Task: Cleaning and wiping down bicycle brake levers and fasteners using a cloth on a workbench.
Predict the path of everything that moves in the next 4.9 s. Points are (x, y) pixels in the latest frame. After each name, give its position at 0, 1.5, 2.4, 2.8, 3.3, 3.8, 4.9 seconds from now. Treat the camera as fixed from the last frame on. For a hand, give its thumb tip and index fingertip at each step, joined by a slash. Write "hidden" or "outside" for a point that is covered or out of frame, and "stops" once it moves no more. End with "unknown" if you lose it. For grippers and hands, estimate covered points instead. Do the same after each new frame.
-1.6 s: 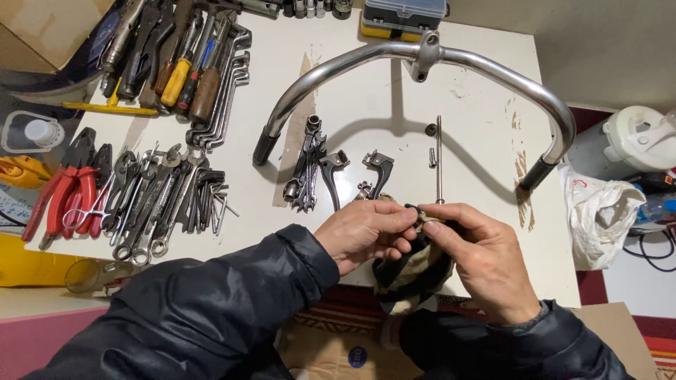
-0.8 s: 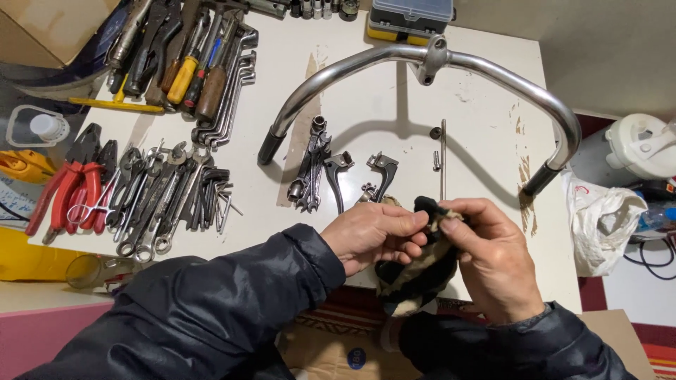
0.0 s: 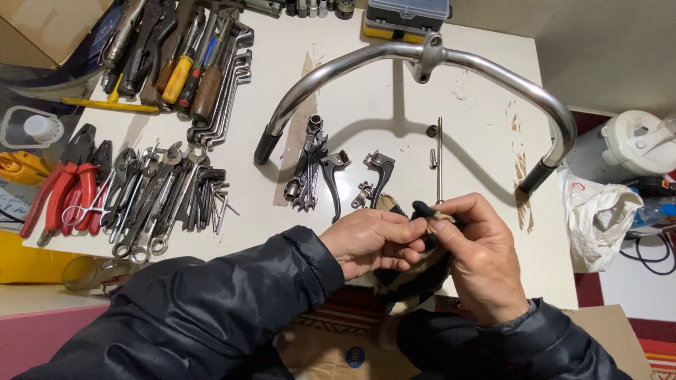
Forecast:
black and tan camouflage cloth: (418, 268) (416, 264) (409, 266) (422, 254) (410, 261) (417, 264) (416, 270)
small metal fastener: (429, 226) hidden hidden (418, 208) hidden hidden hidden
left hand: (426, 224)/(422, 239) (416, 217)/(422, 217) (411, 209)/(411, 216) (411, 205)/(421, 209) (406, 210)/(411, 218) (417, 220)/(420, 226) (422, 226)/(423, 239)
right hand: (433, 222)/(437, 213) (443, 218)/(440, 203) (424, 226)/(420, 196) (470, 203)/(468, 186) (422, 223)/(423, 204) (439, 214)/(435, 212) (434, 218)/(447, 211)

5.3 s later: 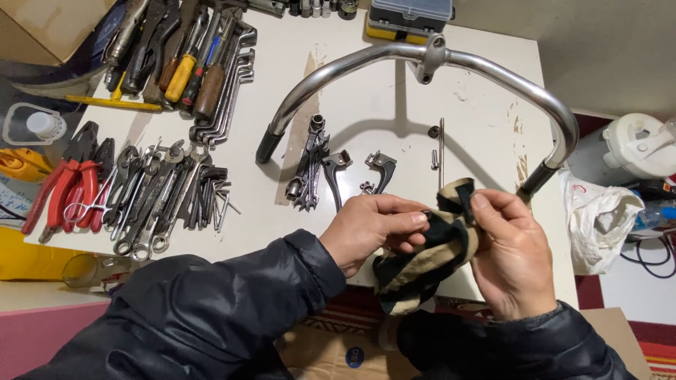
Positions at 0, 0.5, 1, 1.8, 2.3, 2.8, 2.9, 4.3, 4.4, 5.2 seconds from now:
black and tan camouflage cloth: (428, 253) (414, 266) (418, 261) (410, 242) (412, 244) (422, 244) (418, 246) (427, 248) stops
left hand: (423, 218)/(430, 213) (413, 220)/(427, 207) (423, 222)/(432, 212) (412, 202)/(412, 196) (412, 223)/(413, 220) (423, 217)/(417, 231) (420, 217)/(410, 228) (428, 227)/(429, 232) (423, 219)/(429, 225) (423, 219)/(427, 223)
right hand: (479, 201)/(478, 196) (431, 217)/(431, 206) (443, 221)/(448, 211) (408, 238)/(425, 194) (430, 236)/(423, 198) (452, 208)/(449, 204) (439, 220)/(435, 199) (437, 211)/(446, 197) (445, 209)/(446, 196) (444, 211)/(450, 194)

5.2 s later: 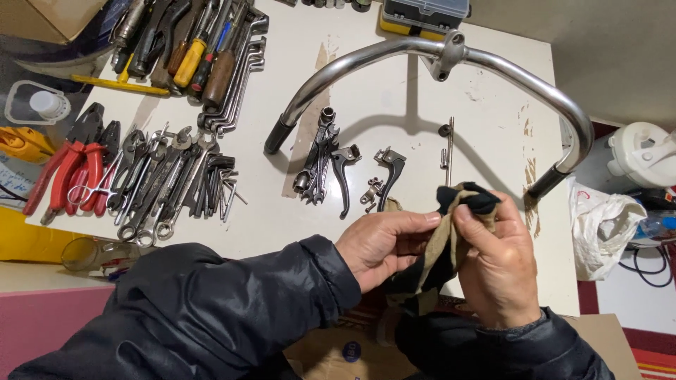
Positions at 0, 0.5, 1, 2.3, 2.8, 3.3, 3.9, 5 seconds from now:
black and tan camouflage cloth: (441, 249) (428, 252) (431, 242) (439, 216) (422, 213) (437, 209) stops
small metal fastener: hidden hidden (434, 208) (430, 192) hidden hidden hidden hidden
left hand: (438, 219)/(441, 223) (429, 221)/(432, 222) (431, 209)/(434, 210) (424, 177)/(423, 190) (420, 195)/(426, 200) (430, 206)/(426, 228) (425, 205)/(427, 214) (429, 189)/(429, 183)
right hand: (460, 212)/(467, 195) (438, 222)/(433, 206) (475, 206)/(461, 225) (480, 203)/(482, 173) (442, 210)/(449, 179) (443, 199)/(449, 178) (446, 192)/(451, 165) (438, 186)/(438, 169)

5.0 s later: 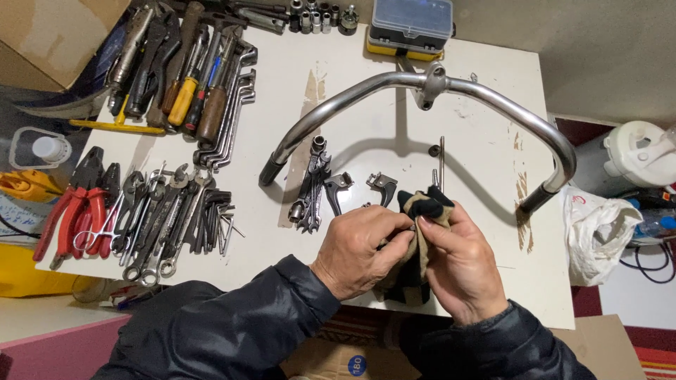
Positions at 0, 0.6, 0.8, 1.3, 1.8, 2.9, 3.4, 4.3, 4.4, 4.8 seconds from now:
black and tan camouflage cloth: (416, 243) (409, 243) (412, 244) (411, 242) (408, 245) stops
left hand: (410, 231)/(410, 225) (402, 224)/(400, 223) (405, 227)/(401, 227) (402, 231)/(396, 227) (401, 234)/(395, 233) (399, 223)/(392, 219) (403, 231)/(395, 229) (391, 219)/(394, 209) (391, 219)/(394, 207) (396, 222)/(397, 213)

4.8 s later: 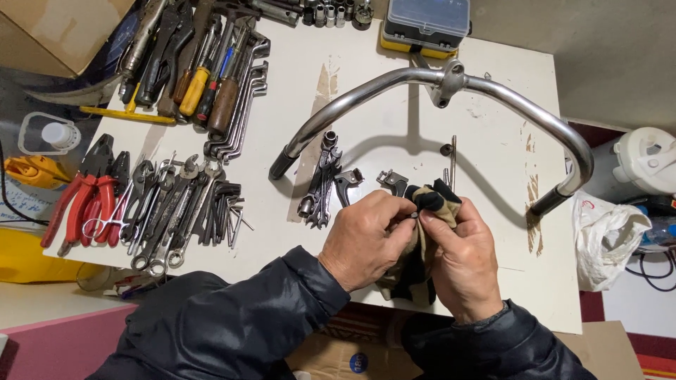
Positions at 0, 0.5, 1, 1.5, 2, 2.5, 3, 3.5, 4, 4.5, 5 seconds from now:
small metal fastener: (414, 214) hidden hidden hidden hidden hidden (414, 214) (415, 219) (416, 224) (418, 229) (414, 221)
left hand: (411, 220)/(412, 211) (411, 225)/(407, 215) (407, 223)/(402, 217) (407, 220)/(400, 217) (412, 226)/(407, 221) (412, 225)/(408, 221) (412, 221)/(410, 208) (412, 223)/(409, 222) (418, 222)/(418, 227) (417, 229)/(414, 240) (410, 214)/(412, 223)

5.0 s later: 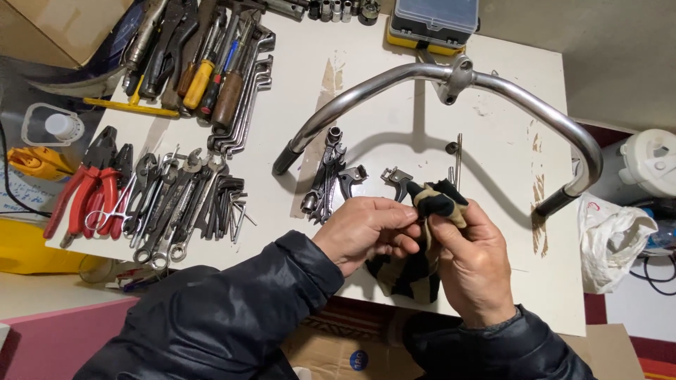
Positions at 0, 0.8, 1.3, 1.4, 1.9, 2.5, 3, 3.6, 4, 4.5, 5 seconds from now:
black and tan camouflage cloth: (418, 247) (418, 247) (410, 257) (410, 256) (411, 259) (417, 263) (409, 270) (408, 268) (417, 260) (413, 262) (412, 267)
small metal fastener: (420, 221) (413, 207) hidden hidden hidden hidden hidden hidden (409, 219) (406, 224) (403, 228)
left hand: (416, 213)/(418, 223) (409, 207)/(416, 210) (411, 217)/(413, 214) (412, 214)/(414, 214) (412, 215)/(414, 206) (414, 225)/(415, 227) (407, 232)/(409, 236) (400, 229)/(404, 235) (403, 216)/(413, 223) (409, 223)/(413, 226) (406, 213)/(408, 211)
right hand: (436, 216)/(433, 197) (440, 214)/(434, 197) (424, 232)/(420, 210) (425, 229)/(424, 211) (425, 231)/(426, 215) (426, 241)/(424, 228) (427, 248)/(419, 231) (426, 241)/(420, 224) (440, 227)/(441, 206) (436, 229)/(434, 208) (432, 237)/(426, 220)

